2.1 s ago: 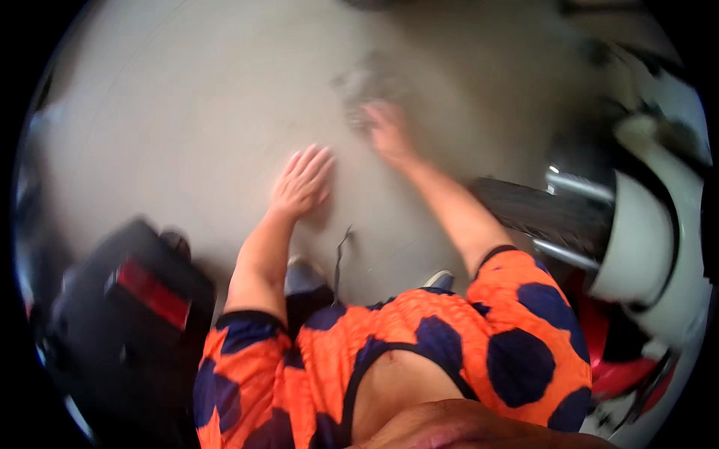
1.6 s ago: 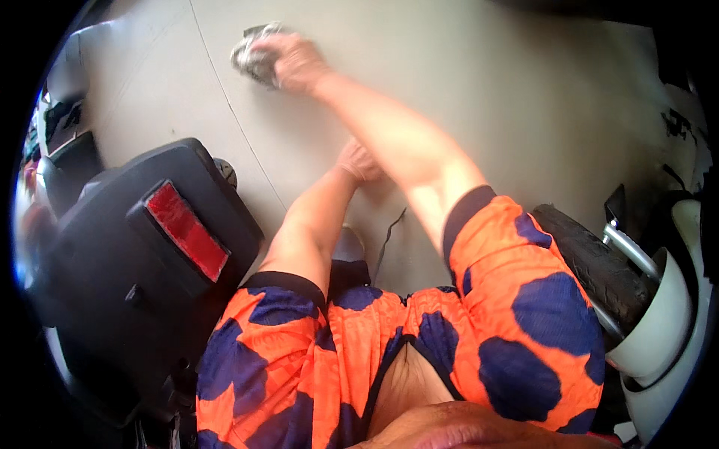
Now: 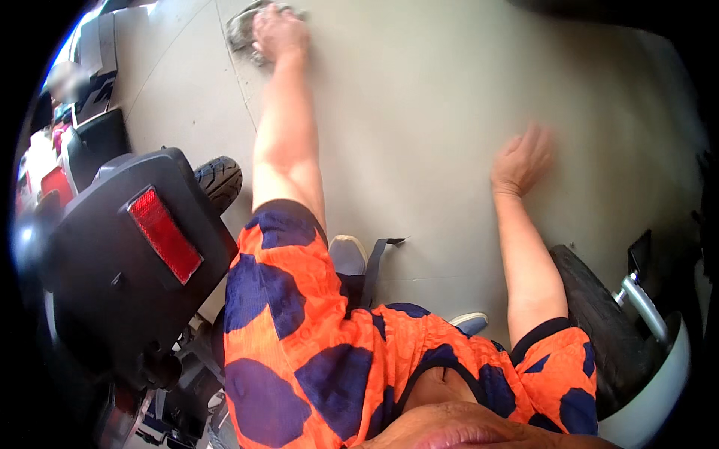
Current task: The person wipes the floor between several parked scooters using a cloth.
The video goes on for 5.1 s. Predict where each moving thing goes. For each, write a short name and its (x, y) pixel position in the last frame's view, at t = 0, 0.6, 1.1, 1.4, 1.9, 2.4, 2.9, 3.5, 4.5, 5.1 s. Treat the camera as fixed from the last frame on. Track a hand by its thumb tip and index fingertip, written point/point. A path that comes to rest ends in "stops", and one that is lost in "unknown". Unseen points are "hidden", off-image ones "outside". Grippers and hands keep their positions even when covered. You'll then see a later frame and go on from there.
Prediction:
grey-white cleaning cloth: (256, 29) (219, 55) (249, 62) outside (501, 138) (466, 178) (506, 211) (529, 284) (536, 69) (384, 58)
left hand: (291, 11)/(275, 4) (231, 49)/(222, 47) (249, 72)/(237, 77) (288, 8)/(282, 6) (456, 114)/(477, 109) (442, 162)/(455, 132) (509, 222)/(510, 204) (453, 247)/(447, 221) (504, 103)/(485, 74) (463, 50)/(446, 33)
right hand: (519, 137)/(533, 122) (505, 142)/(522, 125) (505, 142)/(525, 126) (512, 141)/(526, 129) (522, 116)/(535, 104) (527, 125)/(520, 106) (487, 241)/(513, 200) (530, 292)/(545, 275) (510, 88)/(538, 82) (405, 61)/(395, 56)

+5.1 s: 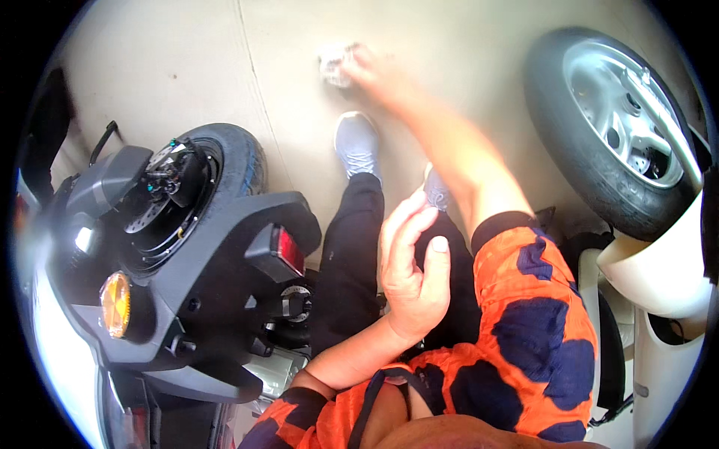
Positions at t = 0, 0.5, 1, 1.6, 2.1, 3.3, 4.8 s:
grey-white cleaning cloth: (336, 65) (379, 71) outside (572, 9) hidden hidden (595, 61)
left hand: (436, 242)/(430, 210) (386, 208)/(369, 172) (384, 120)/(362, 96) outside outside unknown
right hand: (361, 76)/(351, 64) (389, 84)/(376, 78) outside (587, 6)/(587, 7) unknown

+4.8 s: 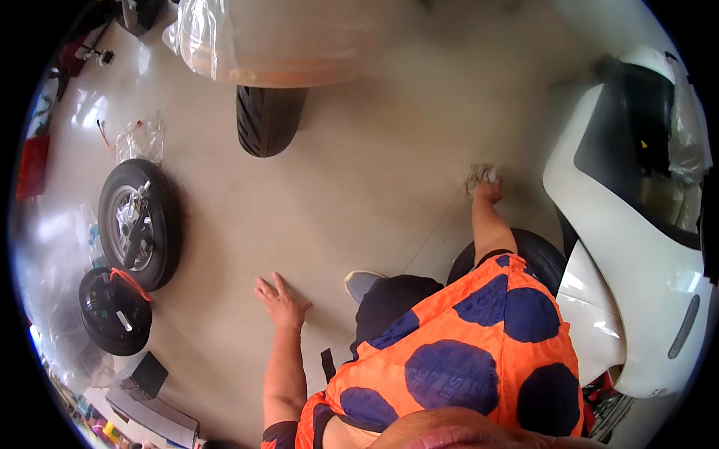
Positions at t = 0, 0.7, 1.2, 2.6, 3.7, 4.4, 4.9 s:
grey-white cleaning cloth: (482, 180) (357, 131) hidden (235, 167) (301, 178) (360, 101) (376, 98)
right hand: (488, 168)/(495, 168) (364, 137)/(359, 130) (336, 114)/(331, 104) (236, 177)/(226, 168) (311, 183)/(300, 176) (366, 105)/(367, 97) (372, 109)/(371, 103)

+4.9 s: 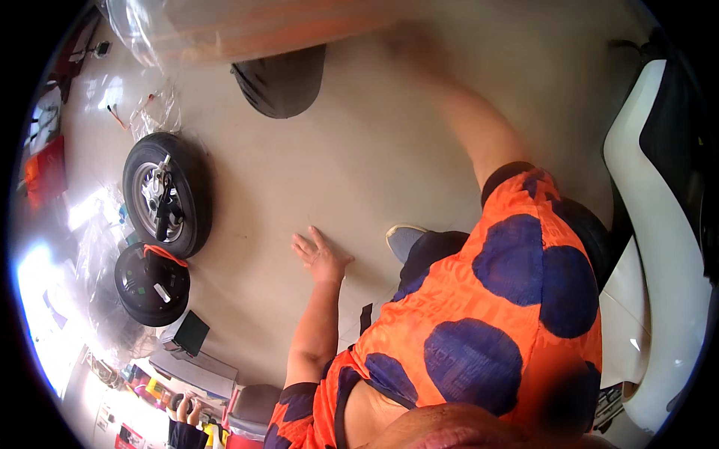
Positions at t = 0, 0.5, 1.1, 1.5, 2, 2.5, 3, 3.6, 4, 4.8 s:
grey-white cleaning cloth: (404, 39) (528, 119) (372, 83) (556, 135) (355, 140) (375, 98) (324, 287) (354, 312) (271, 324) (362, 351)
left hand: (348, 261)/(308, 230) (353, 261)/(311, 230) (351, 263)/(307, 232) (350, 262)/(309, 231) (345, 257)/(309, 229) (323, 374)/(306, 369) (328, 361)/(319, 356) (342, 368)/(337, 362) (320, 367)/(320, 361) (363, 340)/(354, 351)
right hand: (400, 51)/(398, 45) (536, 109)/(540, 104) (390, 83)/(377, 74) (541, 123)/(551, 117) (370, 147)/(357, 140) (376, 101)/(359, 87) (338, 280)/(329, 289) (345, 298)/(346, 310) (282, 324)/(273, 322) (265, 324)/(258, 327)

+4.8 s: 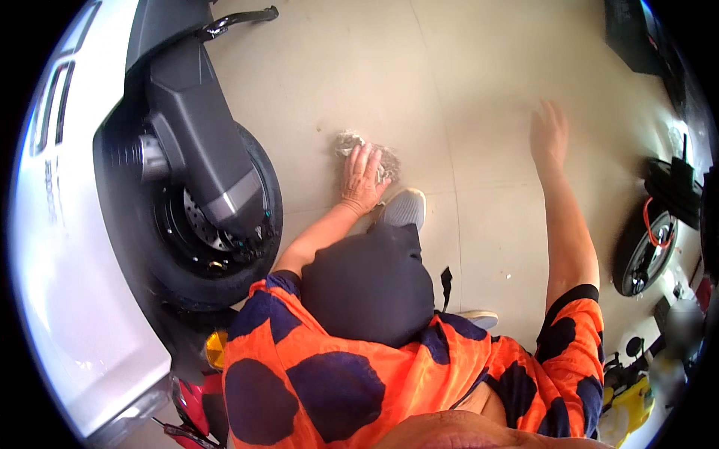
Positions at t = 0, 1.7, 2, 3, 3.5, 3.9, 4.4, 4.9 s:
grey-white cleaning cloth: (365, 157) (463, 2) outside (238, 2) outside outside (445, 3) (445, 3)
left hand: (386, 175)/(373, 145) (465, 27)/outside (449, 11)/outside outside outside outside (418, 18)/outside (390, 50)/(378, 31)
right hand: (536, 114)/(541, 99) (519, 91)/(519, 73) (516, 1)/outside (520, 7)/outside (519, 11)/outside (514, 8)/outside outside outside

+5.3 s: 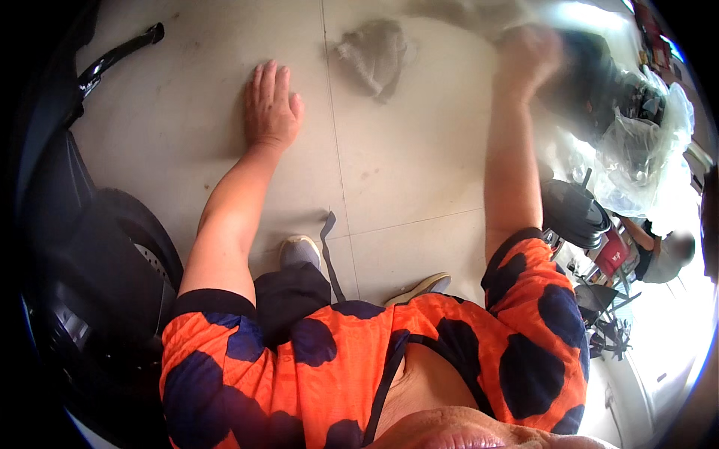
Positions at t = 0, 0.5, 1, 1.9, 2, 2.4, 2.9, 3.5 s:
grey-white cleaning cloth: (372, 56) (376, 81) (417, 96) (312, 195) (306, 195) (188, 177) (233, 63) (335, 110)
left hand: (291, 97)/(283, 71) (294, 93)/(286, 69) (291, 90)/(282, 65) (316, 189)/(330, 151) (304, 184)/(321, 156) (187, 181)/(162, 179) (251, 58)/(232, 41) (306, 100)/(315, 72)
right hand: (508, 29)/(510, 29) (362, 87)/(361, 70) (414, 83)/(410, 71) (404, 155)/(407, 136) (405, 157)/(406, 138) (409, 161)/(408, 142) (412, 168)/(409, 146) (412, 170)/(409, 149)

